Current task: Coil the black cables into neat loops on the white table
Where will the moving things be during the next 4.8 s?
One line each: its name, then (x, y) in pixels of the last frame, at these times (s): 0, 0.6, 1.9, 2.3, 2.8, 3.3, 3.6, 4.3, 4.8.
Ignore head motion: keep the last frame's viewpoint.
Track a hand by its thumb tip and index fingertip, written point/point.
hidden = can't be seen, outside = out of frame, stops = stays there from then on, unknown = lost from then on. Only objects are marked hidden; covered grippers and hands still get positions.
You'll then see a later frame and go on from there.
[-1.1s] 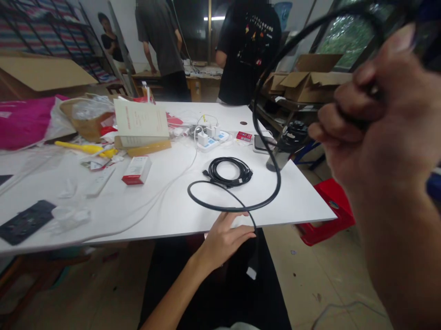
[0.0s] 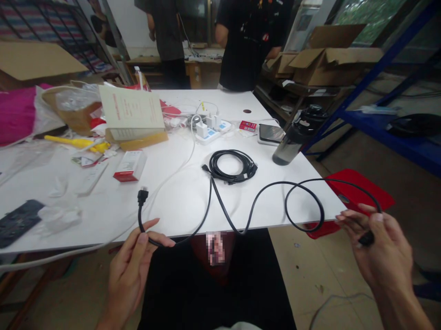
black cable: (248, 215) (213, 196) (237, 158) (246, 148) (283, 184) (222, 203) (219, 203) (213, 200) (209, 180)
left hand: (148, 235)/(156, 221) (199, 206)/(206, 201) unknown
right hand: (367, 210)/(360, 208) (210, 232)/(204, 219) (221, 177)/(226, 175) (234, 160)/(237, 164) (246, 199)/(250, 204) (212, 235)/(225, 229) (213, 239)/(222, 221) (228, 164)/(236, 168) (226, 165)/(234, 161)

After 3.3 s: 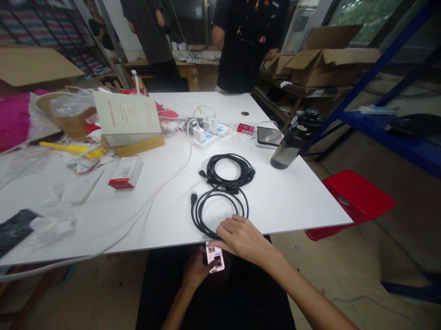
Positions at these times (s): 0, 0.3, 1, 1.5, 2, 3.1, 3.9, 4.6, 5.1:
black cable: (219, 211) (217, 211) (210, 208) (206, 187) (205, 185) (210, 191) stops
black cable: hidden hidden hidden (231, 153) (232, 149) (256, 156) (245, 215) (200, 231) (205, 203)
left hand: (213, 261)/(208, 256) (203, 266)/(207, 262) (200, 230)/(202, 218) (206, 209)/(201, 202) (205, 209)/(204, 200) (207, 216)/(206, 194) (74, 196)/(100, 185) (172, 212)/(186, 201) (160, 188)/(186, 172)
right hand: (209, 245)/(222, 237) (210, 248)/(220, 229) (226, 169)/(234, 173) (224, 170)/(232, 165) (237, 154)/(237, 155) (237, 205)/(228, 182) unknown

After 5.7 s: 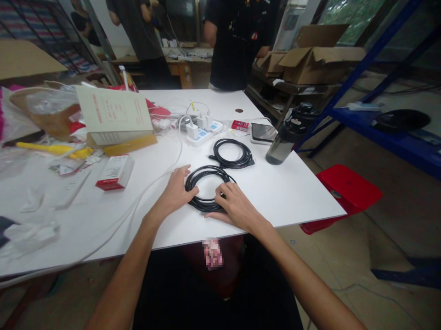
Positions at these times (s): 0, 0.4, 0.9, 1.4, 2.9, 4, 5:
black cable: (232, 153) (232, 153) (232, 153) (231, 149) (232, 145) (208, 154) (223, 150)
left hand: (195, 186)/(192, 168) (206, 174)/(211, 169) (206, 174)/(215, 168) (206, 174)/(213, 168) (203, 175)/(213, 170) (192, 153)/(203, 155) (183, 146)/(190, 147)
right hand: (206, 216)/(216, 204) (213, 207)/(221, 193) (218, 167)/(226, 161) (224, 159)/(227, 162) (230, 149)/(232, 156) (219, 131)/(221, 147) (252, 119)/(244, 136)

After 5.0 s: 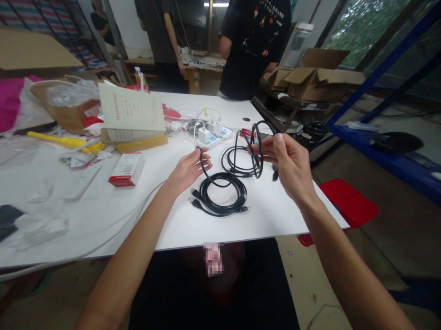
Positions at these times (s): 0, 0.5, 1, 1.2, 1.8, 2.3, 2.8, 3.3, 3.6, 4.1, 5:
black cable: (245, 156) (284, 155) (252, 158) (215, 173) (211, 155) (230, 154) (225, 192) stops
black cable: (238, 162) (238, 162) (238, 162) (238, 162) (238, 162) (238, 162) (238, 162) (238, 162) (238, 162) (246, 159) (250, 158)
left hand: (202, 149)/(207, 150) (187, 145)/(195, 147) (196, 149)/(203, 154) (201, 154)/(210, 156) (186, 142)/(200, 145) (210, 155)/(225, 162) (220, 179)/(221, 175) (216, 165)/(216, 170) (222, 177)/(220, 171) (215, 180)/(223, 171) (214, 177)/(221, 169)
right hand: (280, 131)/(265, 145) (410, 120)/(362, 136) (328, 140)/(303, 151) (234, 170)/(228, 175) (198, 187)/(203, 184) (225, 171)/(231, 174) (214, 217)/(224, 214) (218, 216)/(227, 200) (216, 224)/(224, 205) (228, 165)/(234, 163) (236, 170)/(242, 169)

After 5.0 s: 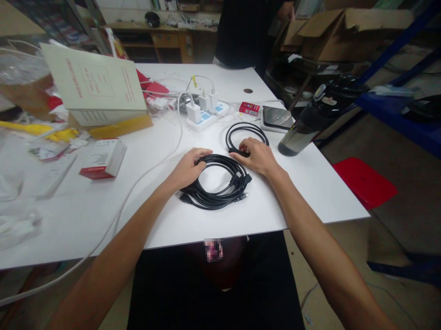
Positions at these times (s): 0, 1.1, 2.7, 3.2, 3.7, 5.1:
black cable: (247, 138) (257, 129) (242, 137) (194, 144) (199, 137) (212, 112)
left hand: (205, 164)/(214, 154) (196, 139)/(197, 139) (150, 127)/(153, 124) (165, 129)/(173, 129) (176, 123)/(178, 121) (200, 141)/(202, 135)
right hand: (232, 154)/(241, 152) (244, 137)/(250, 138) unknown

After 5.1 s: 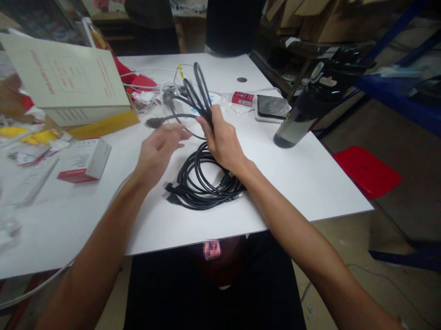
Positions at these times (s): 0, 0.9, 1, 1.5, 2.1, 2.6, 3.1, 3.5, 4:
black cable: (193, 103) (211, 161) (210, 164) (203, 159) (205, 158) (205, 161) (208, 166) stops
left hand: (181, 136)/(184, 130) (197, 152)/(197, 146) (192, 144)/(196, 144) (171, 124)/(187, 138) (192, 154)/(192, 140) (194, 161)/(194, 140) (197, 159)/(200, 142) (170, 134)/(169, 127) (179, 142)/(179, 137)
right hand: (196, 119)/(196, 122) (197, 213)/(213, 189) (198, 210)/(213, 186) (196, 201)/(201, 168) (215, 141)/(214, 141) (212, 150)/(214, 137) (221, 157)/(214, 142) (240, 120)/(243, 120) (238, 128)/(240, 127)

